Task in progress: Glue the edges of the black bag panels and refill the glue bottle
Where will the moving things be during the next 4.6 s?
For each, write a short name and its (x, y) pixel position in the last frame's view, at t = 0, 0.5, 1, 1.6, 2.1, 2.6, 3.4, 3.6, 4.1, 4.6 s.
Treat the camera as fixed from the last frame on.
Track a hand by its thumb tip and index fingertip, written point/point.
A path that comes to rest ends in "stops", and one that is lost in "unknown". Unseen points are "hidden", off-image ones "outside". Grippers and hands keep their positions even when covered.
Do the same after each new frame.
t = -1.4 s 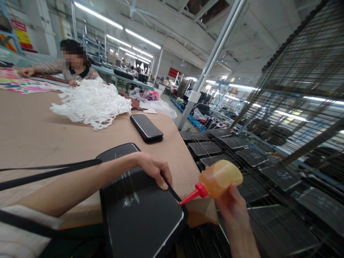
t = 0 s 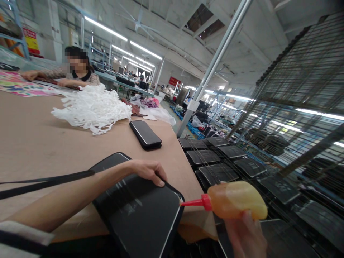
large black bag panel: (134, 206) (134, 203) (131, 203) (129, 200) (130, 197) (131, 192) (131, 200) (133, 199) (136, 194) (147, 181)
glue squeeze bottle with red nozzle: (234, 201) (233, 202) (235, 206) (234, 207) (235, 209) (242, 213) (237, 205) (233, 203) (225, 197) (211, 175)
left hand: (167, 189)/(167, 193) (166, 184)/(166, 188) (165, 181)/(164, 186) (163, 176)/(162, 182) (162, 172)/(161, 177) (160, 165)/(159, 168) (158, 162)/(155, 165) (158, 161)/(154, 164) (158, 158)/(155, 160) (150, 144)/(147, 148)
right hand: (244, 207)/(243, 195) (244, 210)/(239, 193) (243, 216)/(241, 200) (233, 223)/(239, 218) (230, 225)/(242, 227) (233, 220)/(249, 214) (225, 211)/(238, 209) unknown

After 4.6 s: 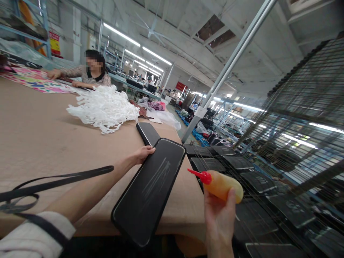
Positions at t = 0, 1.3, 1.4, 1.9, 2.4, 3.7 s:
large black bag panel: (153, 185) (145, 209) (145, 209) (161, 185) (179, 160) (170, 142)
glue squeeze bottle with red nozzle: (221, 186) (236, 186) (237, 187) (231, 174) (252, 146) (235, 137)
left hand: (158, 147)/(155, 151) (159, 161)/(158, 163) (157, 161)/(157, 162) (168, 149)/(166, 152) (184, 129)/(179, 134) (170, 117)/(169, 119)
right hand: (233, 187)/(226, 180) (244, 186)/(244, 178) (244, 189)/(244, 180) (237, 173)/(236, 169) (259, 144)/(256, 143) (243, 134)/(243, 136)

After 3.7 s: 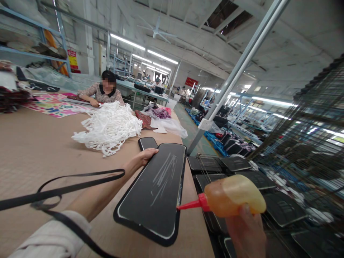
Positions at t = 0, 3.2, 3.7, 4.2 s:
large black bag panel: (160, 185) (157, 166) (156, 164) (155, 163)
glue squeeze bottle with red nozzle: (233, 196) hidden hidden (196, 202)
left hand: (161, 152)/(161, 152) (138, 150)/(139, 149) unknown

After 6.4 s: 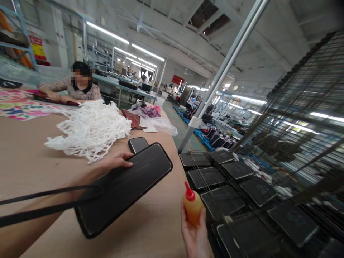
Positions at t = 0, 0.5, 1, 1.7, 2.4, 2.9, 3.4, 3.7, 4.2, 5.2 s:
large black bag panel: (125, 188) (123, 196) (125, 199) (124, 201) (122, 204) (125, 206) (127, 201) (130, 194) (130, 189) (122, 198)
glue squeeze bottle with red nozzle: (193, 207) (197, 209) (210, 211) (216, 215) (214, 212) (206, 212) (195, 199) (187, 201) (191, 197) (192, 200)
left hand: (135, 167)/(142, 163) (133, 174)/(140, 171) (133, 176)/(141, 172) (132, 180)/(141, 176) (130, 181)/(140, 177) (134, 181)/(142, 177) (135, 174)/(142, 169) (136, 170)/(143, 165) (134, 164)/(140, 159) (131, 173)/(136, 169)
right hand: (205, 206)/(198, 200) (208, 208)/(202, 204) (222, 214)/(217, 207) (225, 222)/(225, 213) (231, 220)/(217, 206) (219, 212)/(212, 208) (201, 199)/(199, 193) (197, 199)/(193, 193) (199, 197)/(189, 189) (205, 201)/(194, 197)

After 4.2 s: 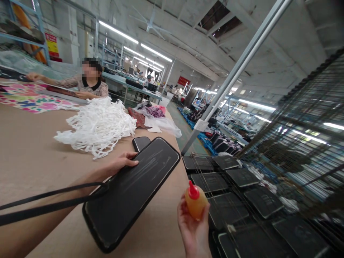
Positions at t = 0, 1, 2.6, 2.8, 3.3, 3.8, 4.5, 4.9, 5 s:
large black bag panel: (135, 188) (127, 197) (119, 207) (114, 210) (111, 213) (107, 220) (103, 221) (103, 218) (104, 216)
glue squeeze bottle with red nozzle: (196, 202) (197, 206) (214, 198) (216, 193) (217, 187) (217, 186) (217, 187) (219, 191) (219, 192)
left hand: (141, 164)/(146, 159) (137, 172)/(142, 168) (133, 175)/(134, 174) (134, 180)/(137, 183) (135, 184)/(139, 189) (134, 189)/(137, 194) (132, 189)/(138, 193) stops
right hand: (205, 203)/(194, 194) (211, 208)/(199, 202) (225, 197)/(215, 190) (226, 193)/(218, 185) (227, 188)/(219, 181) (226, 187)/(222, 178) (226, 190)/(220, 173) (229, 195)/(221, 177) (229, 197)/(222, 178)

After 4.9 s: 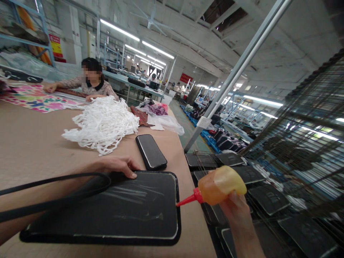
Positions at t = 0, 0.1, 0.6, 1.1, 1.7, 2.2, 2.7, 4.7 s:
large black bag panel: (110, 209) (111, 207) (113, 203) (119, 198) (128, 196) (132, 195) (136, 192) (149, 175)
glue squeeze bottle with red nozzle: (221, 186) (222, 186) (224, 192) (229, 201) (226, 203) (220, 200) (213, 198) hidden
left hand: (136, 181)/(141, 186) (136, 180)/(141, 184) (136, 175)/(141, 179) (137, 171)/(142, 173) (141, 169)/(145, 169) (146, 167)/(149, 168) (148, 164)/(149, 165) (151, 155)/(146, 157)
right hand: (231, 189)/(223, 172) (231, 190)/(224, 173) (231, 196)/(229, 179) (233, 207)/(240, 195) (231, 204)/(236, 202) (218, 202)/(223, 201) (216, 201)/(223, 193) unknown

